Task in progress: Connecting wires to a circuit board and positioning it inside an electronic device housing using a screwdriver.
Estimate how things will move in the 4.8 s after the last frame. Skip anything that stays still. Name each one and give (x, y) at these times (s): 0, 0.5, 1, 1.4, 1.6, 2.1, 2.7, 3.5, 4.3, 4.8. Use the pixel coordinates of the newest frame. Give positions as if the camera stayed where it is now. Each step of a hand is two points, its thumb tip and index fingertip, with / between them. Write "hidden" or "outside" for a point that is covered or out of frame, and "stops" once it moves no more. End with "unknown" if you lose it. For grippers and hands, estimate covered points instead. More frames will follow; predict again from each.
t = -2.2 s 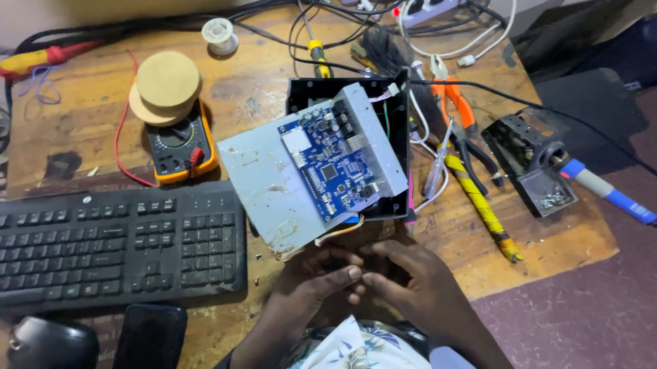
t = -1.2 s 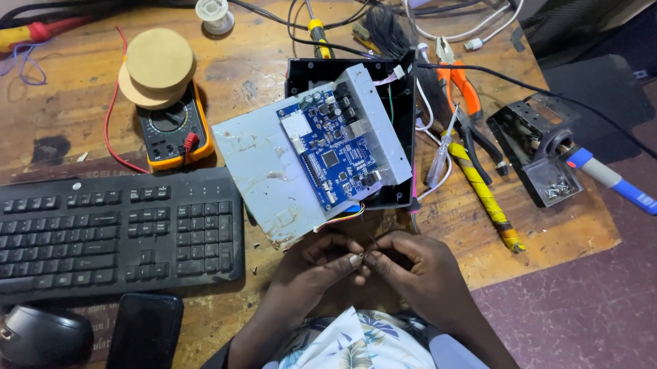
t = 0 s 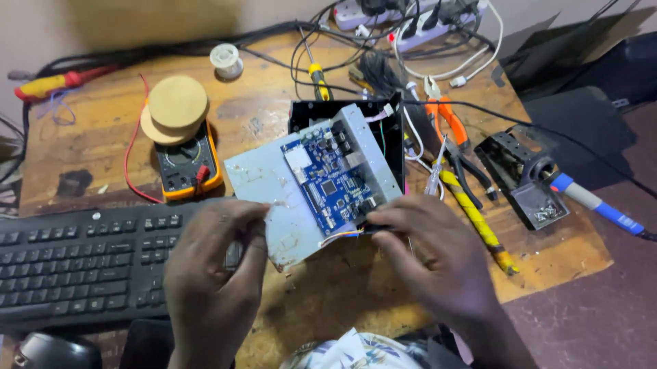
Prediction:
blue circuit board on grey metal plate: (311, 187) (307, 183) (312, 185) (341, 184) (349, 194) (370, 221) (354, 183) (346, 178) (358, 176) (360, 181)
pink and black screwdriver: (407, 195) (407, 195) (407, 195) (410, 225) (438, 220) (469, 162) (435, 103) (350, 155) (271, 192) (280, 163)
left hand: (261, 224)/(267, 214) (276, 228)/(279, 204) (271, 248)/(286, 233) (284, 249)/(268, 242) (308, 265)/(305, 256) (368, 320)/(382, 314) (328, 277)/(335, 259) (322, 245)/(324, 265) (329, 242)/(319, 270) (298, 228)/(287, 260)
right hand: (376, 235)/(371, 218) (321, 235)/(334, 182) (429, 216)/(404, 190) (402, 240)/(416, 239) (448, 230)/(432, 216) (463, 181)/(445, 172) (432, 126)/(438, 110) (330, 182)/(334, 145) (288, 198)/(282, 196) (298, 194)/(280, 177)

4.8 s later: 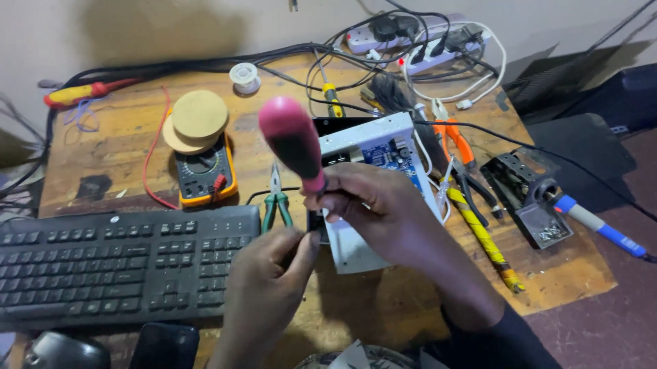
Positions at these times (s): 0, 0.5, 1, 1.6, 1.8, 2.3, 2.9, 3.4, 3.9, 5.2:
pink and black screwdriver: (309, 174) (312, 191) (309, 195) (309, 187) (318, 191) (381, 168) (406, 134) (348, 124) (322, 128) (290, 129)
left hand: (316, 237)/(304, 267) (336, 231)/(330, 216) (336, 226)/(337, 210) (334, 228)/(335, 214) (337, 226)/(331, 211) (335, 225)/(330, 224) (343, 303)/(332, 302) (304, 279)/(316, 283) (347, 256)/(351, 269) (347, 257)/(348, 263)
right hand: (323, 203)/(306, 187) (308, 218)/(315, 209) (314, 233)/(307, 212) (319, 225)/(306, 196) (322, 216)/(310, 207) (355, 207)/(341, 195) (380, 171)/(370, 158) (324, 151)/(322, 127) (315, 160)/(307, 121) (305, 160)/(284, 157)

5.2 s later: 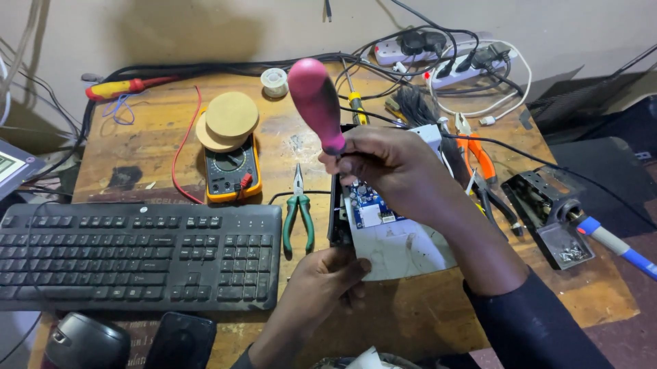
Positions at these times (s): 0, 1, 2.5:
pink and black screwdriver: (330, 134) (334, 142) (393, 142)
left hand: (368, 262)/(368, 268) (338, 207)/(343, 202) (346, 214)/(349, 215)
right hand: (340, 164)/(321, 160) (331, 173)/(335, 170) (367, 184)/(351, 183)

